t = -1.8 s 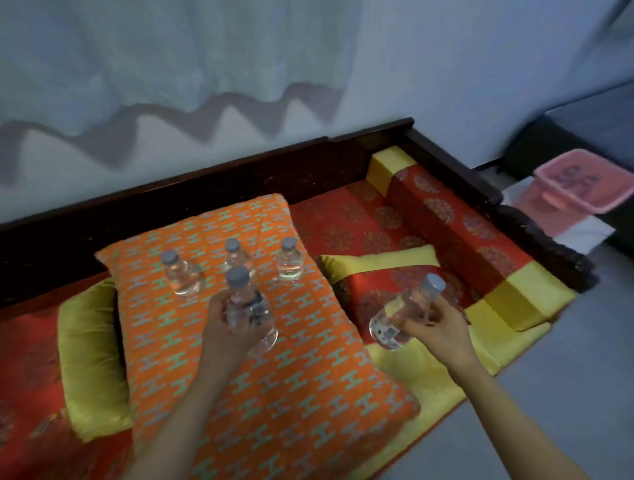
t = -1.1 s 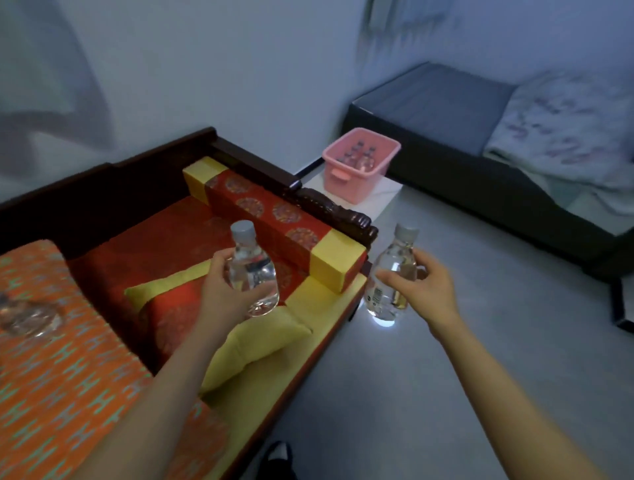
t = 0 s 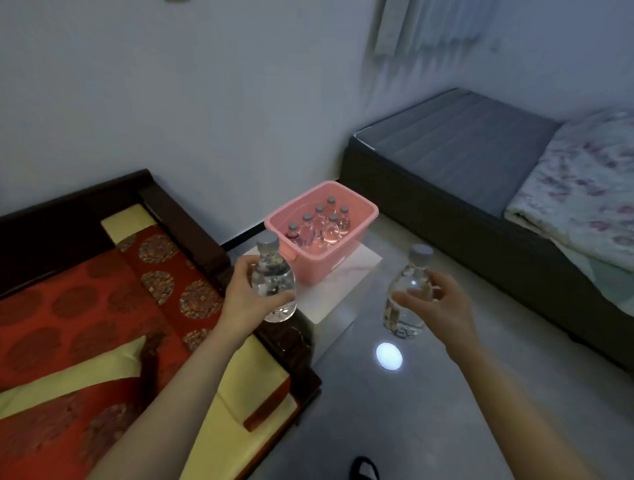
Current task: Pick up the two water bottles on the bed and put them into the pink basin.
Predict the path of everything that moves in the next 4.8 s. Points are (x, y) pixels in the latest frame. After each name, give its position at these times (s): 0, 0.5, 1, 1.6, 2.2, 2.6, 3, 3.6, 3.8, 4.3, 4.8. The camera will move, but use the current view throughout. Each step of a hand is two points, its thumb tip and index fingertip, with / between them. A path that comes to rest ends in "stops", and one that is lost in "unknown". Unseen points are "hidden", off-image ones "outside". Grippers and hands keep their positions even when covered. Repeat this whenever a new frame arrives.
clear water bottle with gray cap: (272, 278) (334, 216) (309, 195) (308, 231) (307, 240) (306, 238) (308, 236) (329, 195) hidden hidden hidden
clear water bottle with gray cap: (409, 294) (423, 210) (360, 184) (323, 230) (318, 230) (319, 232) (319, 228) (340, 188) hidden hidden hidden
left hand: (296, 296)/(268, 262) (345, 234)/(318, 214) (322, 208)/(301, 199) (317, 233)/(301, 231) (315, 242)/(299, 237) (310, 240)/(306, 235) (313, 236)/(304, 233) (278, 189)/(277, 188) (296, 235)/(290, 235) outside unknown
right hand: (393, 295)/(412, 274) (412, 215)/(422, 198) (355, 189)/(354, 177) (321, 233)/(318, 226) (321, 227)/(313, 223) (326, 228)/(320, 227) (328, 224)/(317, 222) (338, 163)/(331, 170) (324, 181)/(321, 193) (219, 331)/(225, 365) outside

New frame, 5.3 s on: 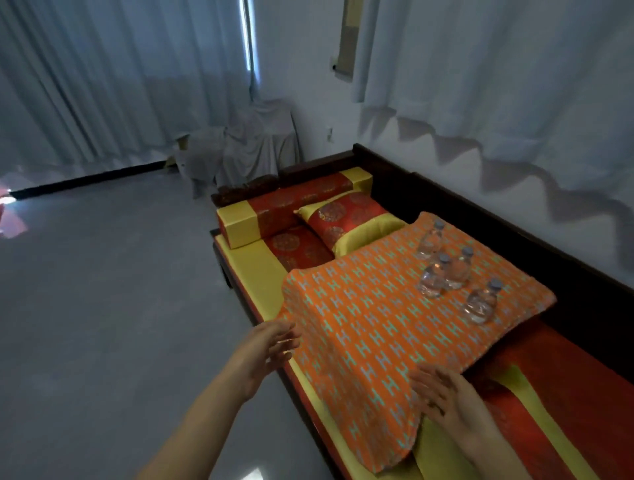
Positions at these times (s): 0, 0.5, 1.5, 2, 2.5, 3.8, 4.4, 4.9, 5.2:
clear water bottle with gray cap: (435, 276) (435, 276) (431, 281) (416, 266) (456, 308) hidden hidden hidden hidden
clear water bottle with gray cap: (481, 303) (481, 303) (481, 308) (482, 309) (544, 459) hidden hidden hidden hidden
left hand: (293, 325)/(297, 326) (357, 237)/(360, 237) (433, 283)/(443, 265) (416, 272)/(425, 257) (442, 320)/(456, 300) unknown
right hand: (436, 369)/(416, 368) (438, 301)/(429, 297) (462, 295)/(484, 298) (462, 304)/(481, 297) (507, 431)/(557, 460) unknown

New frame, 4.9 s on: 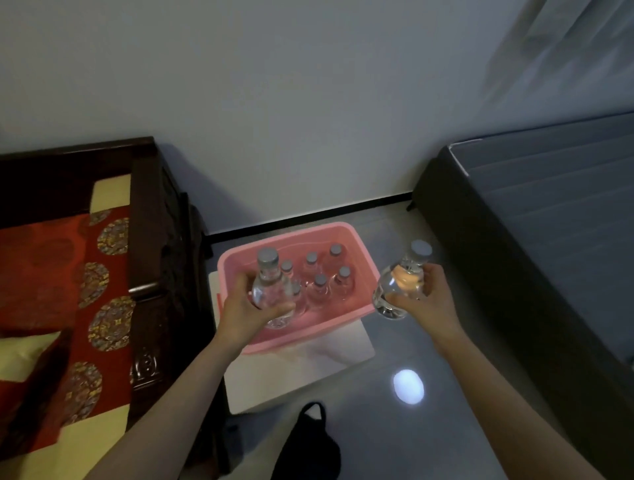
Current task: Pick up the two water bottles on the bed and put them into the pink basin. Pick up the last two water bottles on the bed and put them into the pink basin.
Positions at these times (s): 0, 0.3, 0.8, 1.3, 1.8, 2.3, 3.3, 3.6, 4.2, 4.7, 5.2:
clear water bottle with gray cap: (271, 289) (288, 265) (307, 272) (306, 293) (309, 307) (316, 306) (326, 296) (326, 296) hidden hidden hidden
clear water bottle with gray cap: (402, 282) (378, 254) (341, 271) (339, 290) (336, 297) (347, 285) (350, 288) (350, 288) hidden hidden hidden
left hand: (295, 307)/(265, 278) (307, 286)/(282, 258) (316, 297)/(313, 262) (314, 311)/(310, 284) (305, 315)/(314, 306) (313, 316)/(321, 308) (298, 214)/(290, 194) (220, 193)/(199, 163) outside unknown
right hand: (382, 300)/(410, 270) (369, 278)/(384, 253) (349, 298)/(341, 275) (352, 304)/(330, 289) (346, 303)/(328, 301) (357, 293)/(347, 298) (346, 199)/(342, 198) (302, 175)/(296, 172) outside outside outside

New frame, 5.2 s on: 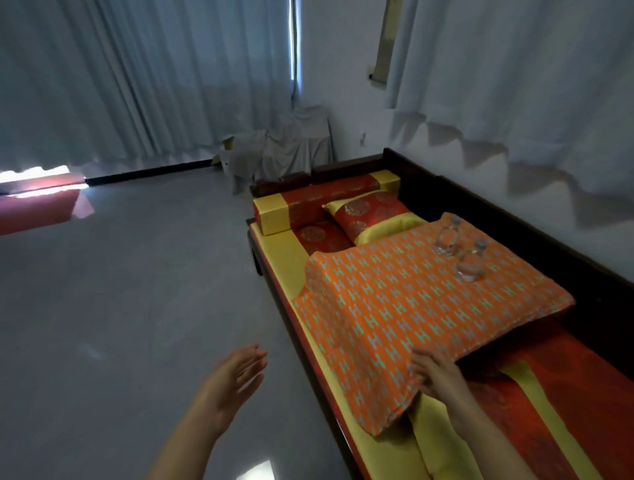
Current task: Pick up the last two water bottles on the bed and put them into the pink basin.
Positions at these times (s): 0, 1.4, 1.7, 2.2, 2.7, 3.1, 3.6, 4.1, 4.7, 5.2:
clear water bottle with gray cap: (448, 238) (448, 238) (446, 237) (447, 247) (451, 242) (472, 264) (534, 391) outside hidden hidden
clear water bottle with gray cap: (472, 262) (472, 262) (471, 263) (471, 269) (483, 264) (499, 301) outside outside hidden hidden
left hand: (256, 354)/(261, 347) (419, 217)/(418, 215) (443, 226)/(442, 215) (442, 242)/(447, 234) (442, 237)/(448, 229) (455, 257)/(467, 247) (501, 384)/(529, 374) outside unknown
right hand: (413, 356)/(408, 352) (449, 234)/(484, 240) (449, 248)/(483, 251) (450, 255)/(475, 258) (461, 245)/(489, 251) (475, 276)/(500, 285) (529, 456)/outside outside unknown

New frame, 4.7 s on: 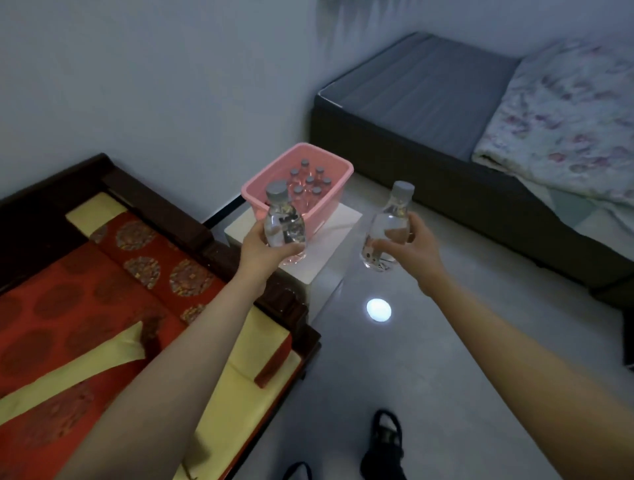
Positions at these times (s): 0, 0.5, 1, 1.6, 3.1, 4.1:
clear water bottle with gray cap: (283, 223) (327, 178) (302, 169) (281, 162) (300, 186) (297, 197)
clear water bottle with gray cap: (387, 229) (399, 158) (352, 145) (314, 170) (308, 192) (307, 202)
left hand: (304, 250)/(285, 225) (346, 194)/(319, 177) (316, 178)/(292, 169) (297, 171)/(272, 166) (311, 194)/(291, 188) (294, 210)/(300, 207)
right hand: (372, 243)/(390, 217) (392, 173)/(394, 150) (350, 159)/(346, 138) (318, 178)/(310, 168) (312, 196)/(302, 196) (312, 198)/(304, 200)

